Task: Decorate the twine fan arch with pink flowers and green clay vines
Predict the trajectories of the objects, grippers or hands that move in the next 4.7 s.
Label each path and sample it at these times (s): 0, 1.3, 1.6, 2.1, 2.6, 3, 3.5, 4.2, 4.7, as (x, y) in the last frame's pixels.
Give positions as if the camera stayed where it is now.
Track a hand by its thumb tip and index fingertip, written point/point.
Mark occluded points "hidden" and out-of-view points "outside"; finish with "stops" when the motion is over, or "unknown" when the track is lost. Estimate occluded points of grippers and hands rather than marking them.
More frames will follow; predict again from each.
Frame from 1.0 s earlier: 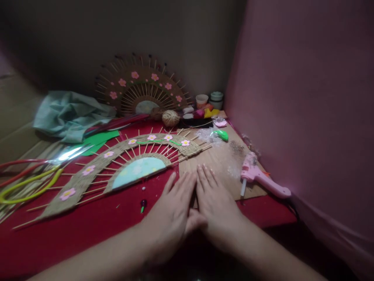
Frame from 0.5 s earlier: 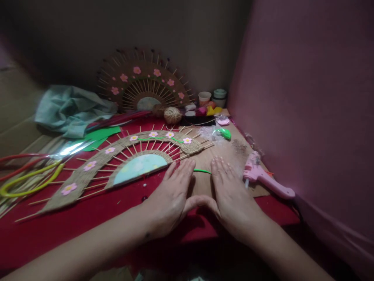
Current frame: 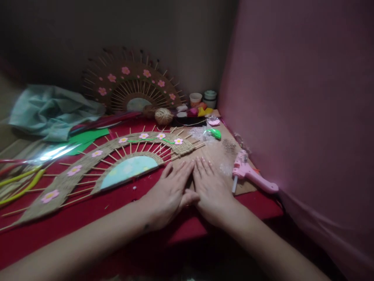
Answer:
thin green clay strand: hidden (188, 166) (188, 166) (187, 167) (210, 167) (210, 168) (210, 169) (217, 173) (190, 175)
left hand: (199, 199)/(194, 169) (195, 198)/(189, 166) (197, 206)/(189, 172) (189, 189)/(182, 159) (196, 200)/(192, 168) (196, 204)/(193, 171) (195, 203)/(191, 168) (196, 196)/(192, 163) (195, 215)/(193, 177)
right hand: (185, 192)/(193, 166) (187, 194)/(191, 166) (181, 197)/(193, 167) (180, 189)/(194, 159) (183, 196)/(187, 169) (184, 195)/(195, 167) (180, 199)/(183, 171) (186, 192)/(191, 166) (181, 200)/(192, 169)

